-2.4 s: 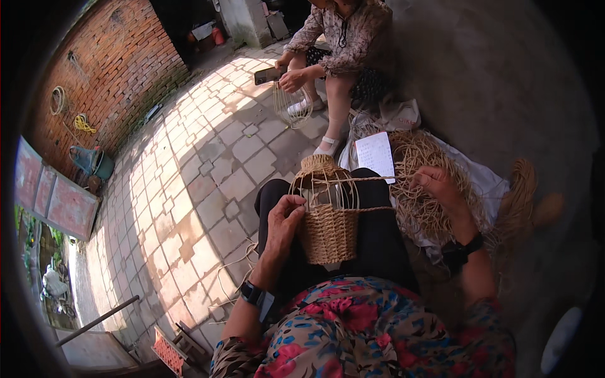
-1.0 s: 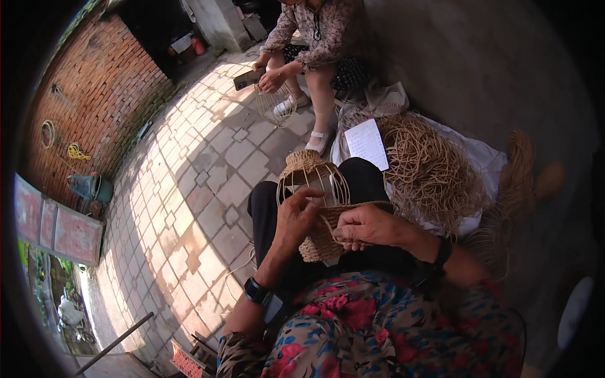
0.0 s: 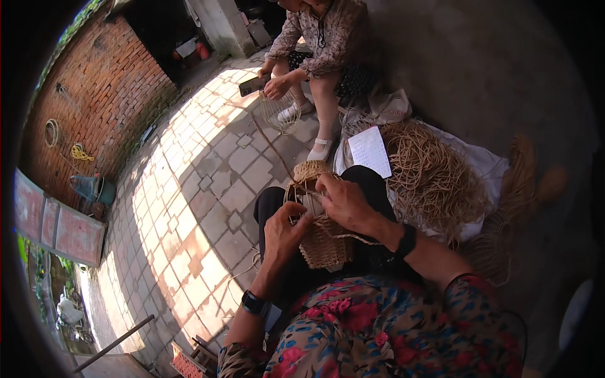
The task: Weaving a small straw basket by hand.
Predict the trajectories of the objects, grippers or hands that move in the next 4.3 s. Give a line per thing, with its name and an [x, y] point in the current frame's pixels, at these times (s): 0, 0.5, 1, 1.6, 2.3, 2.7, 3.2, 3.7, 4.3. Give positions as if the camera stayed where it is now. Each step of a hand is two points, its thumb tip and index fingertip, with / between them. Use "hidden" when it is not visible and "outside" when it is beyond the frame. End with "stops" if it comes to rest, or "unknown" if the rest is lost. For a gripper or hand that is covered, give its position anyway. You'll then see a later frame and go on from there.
twisted straw weaving cord: [298, 185] [370, 232] [347, 229] [370, 227] [355, 226] [359, 229] [368, 231] [356, 230] [368, 228]
left hand: [308, 214]/[301, 213] [323, 208]/[327, 200] [302, 211]/[300, 204] [305, 203]/[300, 194] [307, 200]/[303, 189] [295, 208]/[292, 201] [320, 210]/[324, 194] [303, 207]/[301, 196] [325, 206]/[330, 191]
right hand: [325, 198]/[323, 185] [357, 183]/[358, 186] [323, 186]/[321, 183] [389, 192]/[389, 194] [328, 181]/[330, 175] [356, 197]/[357, 190] [365, 187]/[367, 188] [331, 183]/[331, 173] [353, 188]/[354, 187]

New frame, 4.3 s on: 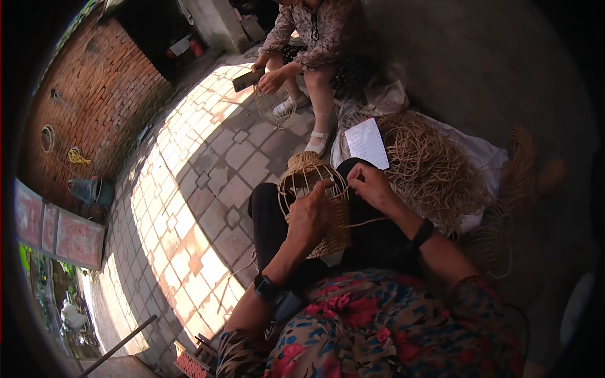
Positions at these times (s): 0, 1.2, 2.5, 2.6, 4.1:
twisted straw weaving cord: [367, 222] [362, 224] [348, 230] [349, 229] [335, 229]
left hand: [322, 201]/[327, 185] [324, 196]/[329, 186] [316, 202]/[310, 200] [316, 202]/[310, 200] [307, 202]/[305, 198]
right hand: [350, 182]/[351, 181] [347, 188]/[348, 188] [334, 202]/[330, 196] [335, 201]/[331, 195] [330, 200]/[319, 199]

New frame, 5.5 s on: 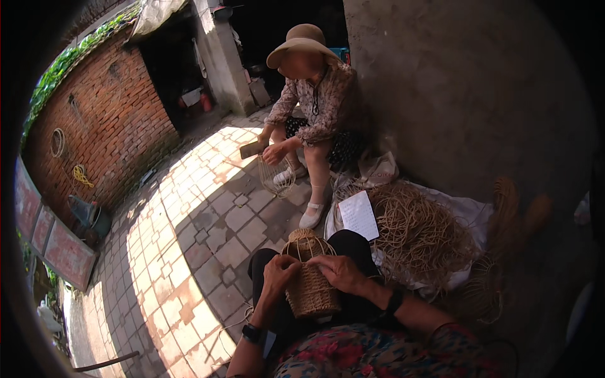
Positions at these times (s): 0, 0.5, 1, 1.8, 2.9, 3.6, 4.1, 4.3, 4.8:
twisted straw weaving cord: hidden hidden hidden [352, 285] [364, 255] [333, 244] [326, 261] [333, 265] [295, 256]
left hand: [299, 265]/[296, 264] [297, 266]/[294, 264] [299, 264]/[296, 262] [303, 263]/[309, 258] [270, 251]/[274, 261] [273, 260]/[270, 254] [294, 273]/[296, 272] [303, 274]/[303, 277] [303, 273]/[299, 278]
right hand: [320, 268]/[311, 262] [314, 270]/[313, 264] [319, 265]/[309, 260] [364, 253]/[359, 251] [390, 254]/[388, 267] [328, 243]/[343, 249] [335, 249]/[339, 256] [344, 254]/[346, 260] [299, 255]/[300, 246]

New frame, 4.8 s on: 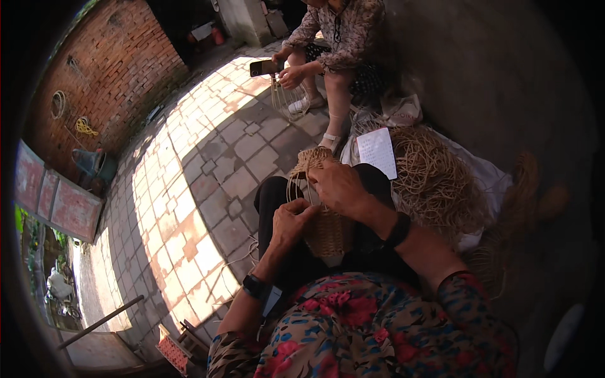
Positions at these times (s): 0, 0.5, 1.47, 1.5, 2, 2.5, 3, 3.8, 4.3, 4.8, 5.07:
twisted straw weaving cord: [308, 187] [358, 204] [374, 198] [378, 199] [376, 203] [366, 161] [353, 202] [332, 183] [360, 193] [326, 185] [343, 183]
left hand: [315, 208]/[310, 213] [315, 208]/[316, 198] [302, 198]/[301, 196] [302, 198]/[300, 196] [327, 194]/[331, 185] [317, 197]/[315, 185] [317, 196]/[315, 186] [307, 199]/[303, 190] [334, 201]/[337, 183] [316, 196]/[314, 183] [310, 198]/[312, 192]
right hand: [313, 187]/[315, 176] [374, 195]/[375, 200] [410, 190]/[413, 183] [423, 189]/[427, 183] [410, 197]/[409, 208] [340, 183]/[341, 181] [367, 195]/[369, 194] [339, 186]/[343, 176] [376, 188]/[378, 187] [341, 177]/[344, 171] [354, 188]/[359, 179]

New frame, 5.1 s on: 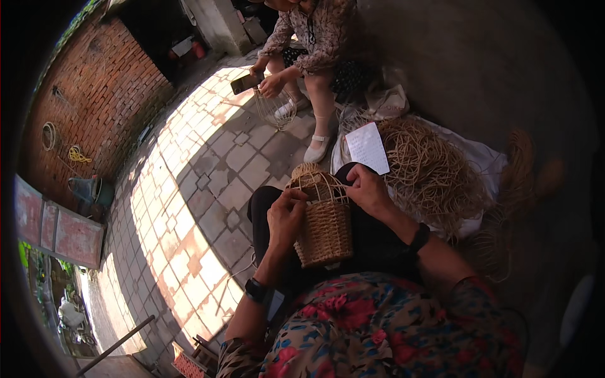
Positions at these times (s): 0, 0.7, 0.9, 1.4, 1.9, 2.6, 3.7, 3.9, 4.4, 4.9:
twisted straw weaving cord: [333, 185] [339, 196] [338, 196] [342, 195] [341, 177] [329, 194] [329, 193] [366, 196] [371, 223] [366, 208]
left hand: [301, 204]/[303, 197] [326, 205]/[322, 198] [326, 208]/[321, 201] [306, 209]/[302, 198] [331, 199]/[337, 187] [304, 206]/[302, 196] [305, 205]/[303, 200] [301, 207]/[296, 204] [290, 210]/[281, 210] [287, 212]/[280, 212]
right hand: [345, 188]/[348, 179] [347, 193]/[350, 190] [348, 195]/[351, 192] [357, 192]/[360, 188] [346, 187]/[345, 183] [346, 201]/[346, 197] [343, 191]/[349, 183] [386, 184]/[391, 182] [373, 183]/[379, 183] [385, 182]/[380, 162]

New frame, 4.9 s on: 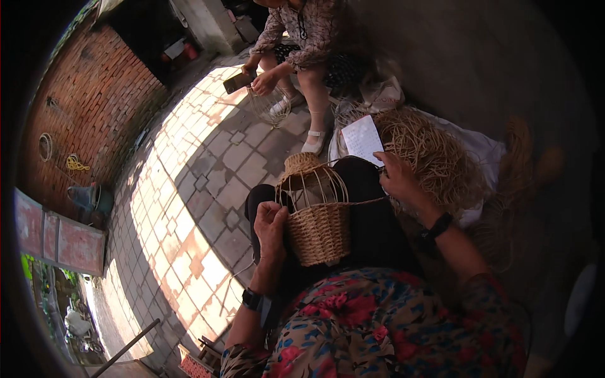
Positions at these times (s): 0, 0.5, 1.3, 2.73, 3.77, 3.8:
twisted straw weaving cord: [364, 201] [380, 217] [362, 209] [380, 164] [373, 207] [372, 206]
left hand: [284, 209]/[278, 209] [285, 207]/[280, 207] [271, 217]/[268, 214] [328, 209]/[325, 185] [297, 206]/[292, 205] [296, 208]/[291, 207]
right hand: [383, 174]/[377, 154] [434, 185]/[437, 180] [405, 235]/[407, 236] [374, 182]/[369, 176] [416, 194]/[417, 193] [414, 192]/[416, 191]

